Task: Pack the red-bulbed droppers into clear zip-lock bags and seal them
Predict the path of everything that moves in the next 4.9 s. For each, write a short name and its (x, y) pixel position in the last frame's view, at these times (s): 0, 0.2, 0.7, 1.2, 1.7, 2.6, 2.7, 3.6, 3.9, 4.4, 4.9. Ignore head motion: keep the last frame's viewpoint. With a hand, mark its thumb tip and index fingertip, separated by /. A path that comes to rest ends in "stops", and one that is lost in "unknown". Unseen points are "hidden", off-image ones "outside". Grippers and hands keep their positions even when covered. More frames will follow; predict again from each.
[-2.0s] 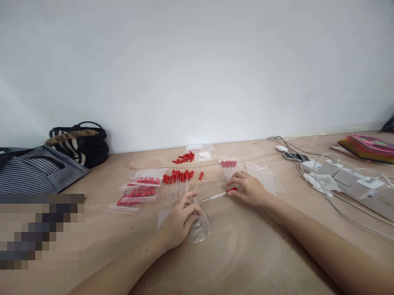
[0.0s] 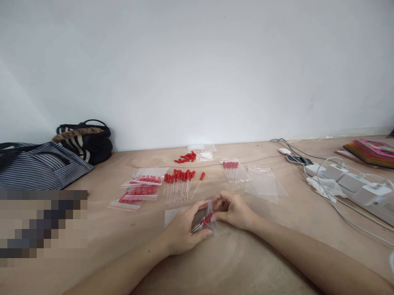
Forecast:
red-bulbed dropper: (199, 183) (199, 183) (208, 183) (223, 206) (208, 218) hidden hidden hidden hidden hidden hidden
left hand: (209, 234)/(211, 205) (209, 232)/(209, 205) (208, 231)/(211, 211) (208, 230)/(210, 208) (208, 229)/(211, 208) (206, 230)/(208, 203) (206, 230)/(209, 203) (203, 228)/(205, 204) (203, 225)/(203, 205) (204, 227)/(205, 213) (204, 228)/(205, 213)
right hand: (211, 219)/(214, 207) (214, 186)/(211, 186) (216, 178)/(215, 179) (234, 195)/(231, 198) (219, 216)/(217, 217) (214, 216)/(212, 210) (212, 218)/(209, 210) (207, 214)/(206, 211) (207, 184)/(203, 183) (201, 178)/(192, 174) (205, 179)/(194, 178)

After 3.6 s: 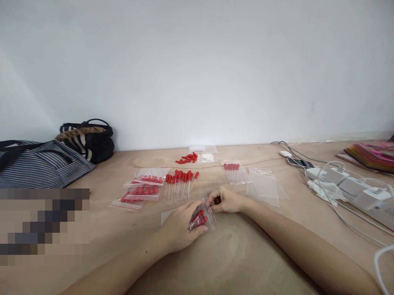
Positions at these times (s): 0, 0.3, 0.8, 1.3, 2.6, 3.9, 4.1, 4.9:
pair of red-bulbed droppers: hidden (193, 184) (193, 184) (197, 185) (234, 204) (222, 217) (221, 216) (215, 221)
left hand: (204, 229)/(206, 205) (204, 226)/(204, 206) (205, 228)/(206, 214) (205, 228)/(206, 214) (209, 229)/(209, 209) (210, 234)/(211, 210) stops
right hand: (208, 215)/(207, 212) (208, 185)/(204, 184) (202, 179)/(193, 175) (206, 180)/(195, 178) (244, 207)/(234, 202) (231, 208)/(227, 203) (229, 209)/(226, 205) (209, 219)/(215, 213)

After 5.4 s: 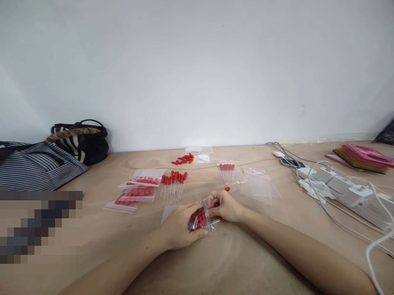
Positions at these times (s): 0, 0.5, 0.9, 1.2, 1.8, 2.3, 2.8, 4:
pair of red-bulbed droppers: (211, 221) (216, 222) (213, 220) (203, 224) (200, 223) hidden hidden hidden
red-bulbed dropper: (219, 192) (219, 192) (219, 192) (219, 192) (219, 192) (219, 192) (217, 193) (212, 203)
right hand: (203, 218)/(210, 210) (217, 222)/(218, 210) (225, 222)/(223, 218) (214, 229)/(211, 225) (210, 225)/(205, 224) (202, 223)/(209, 224) (223, 191)/(220, 185) (219, 203)/(216, 205)

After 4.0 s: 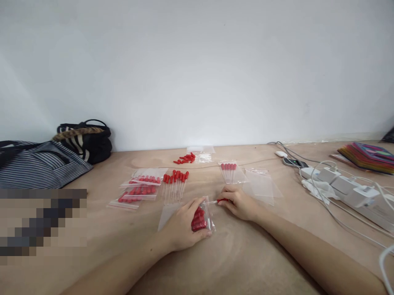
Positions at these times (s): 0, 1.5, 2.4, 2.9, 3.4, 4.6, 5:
clear zip-lock bag: (193, 217) (201, 220) (202, 224) (203, 224) (205, 220) (215, 214) (220, 192)
red-bulbed dropper: (212, 202) (210, 209) (208, 215) (206, 214) hidden hidden hidden
left hand: (209, 235)/(209, 200) (197, 233)/(198, 206) (192, 231)/(193, 205) (194, 235)/(196, 207) (189, 223)/(196, 210) (192, 230)/(198, 214) (206, 230)/(214, 220)
right hand: (220, 202)/(217, 204) (225, 210)/(217, 204) (222, 218)/(218, 216) (220, 219)/(225, 214) (219, 209)/(226, 211) (233, 204)/(235, 201) (240, 188)/(240, 187)

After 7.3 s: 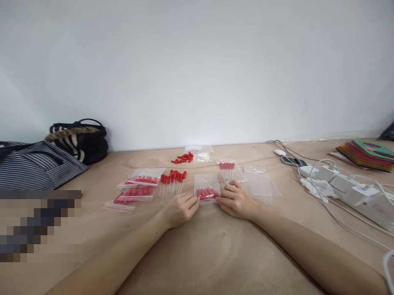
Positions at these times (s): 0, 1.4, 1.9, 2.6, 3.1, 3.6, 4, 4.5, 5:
clear zip-lock bag: (207, 188) (206, 190) (206, 189) (205, 188) (211, 187) (232, 171) stops
clear zip-lock bag: (257, 181) (257, 181) (257, 181) (257, 181) (257, 181) (257, 181) (257, 181) (270, 173) (192, 193)
left hand: (198, 203)/(201, 206) (197, 203)/(198, 205) (199, 202)/(203, 204) (196, 199)/(200, 200) (194, 198)/(194, 186) (193, 197)/(196, 190) (194, 197)/(196, 200) (195, 198)/(197, 201) (166, 195)/(164, 182)
right hand: (219, 201)/(219, 203) (214, 200)/(212, 201) (209, 202)/(207, 203) (220, 193)/(224, 197) (217, 189)/(210, 185) (233, 164)/(236, 168) (259, 177)/(258, 172) (277, 160)/(276, 159) (214, 179)/(214, 174)

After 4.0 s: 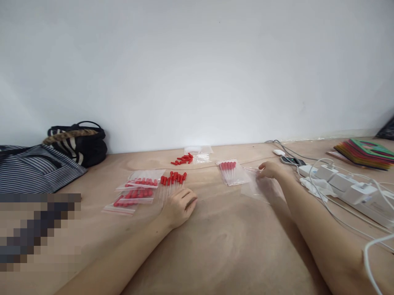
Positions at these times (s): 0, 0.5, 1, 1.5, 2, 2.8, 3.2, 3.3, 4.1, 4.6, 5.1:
clear zip-lock bag: (259, 181) (270, 173) (192, 194) (189, 216) (183, 221) (183, 220) (186, 220) (186, 221) (189, 217) (193, 215) (193, 216)
left hand: (195, 199)/(197, 201) (195, 199)/(197, 202) (166, 197)/(165, 184) (203, 233)/(202, 207) (212, 232)/(204, 200) (209, 231)/(209, 206) (206, 231)/(204, 203) (206, 230)/(204, 201) (200, 228)/(198, 199) (204, 236)/(196, 200) (200, 230)/(197, 202)
right hand: (259, 177)/(258, 172) (277, 160)/(276, 159) (215, 180)/(214, 175) (210, 215)/(211, 204) (215, 214)/(210, 212) (214, 219)/(208, 218) (212, 233)/(205, 221) (212, 238)/(205, 223) (213, 242)/(199, 212) (207, 218)/(210, 225) (193, 186)/(189, 182)

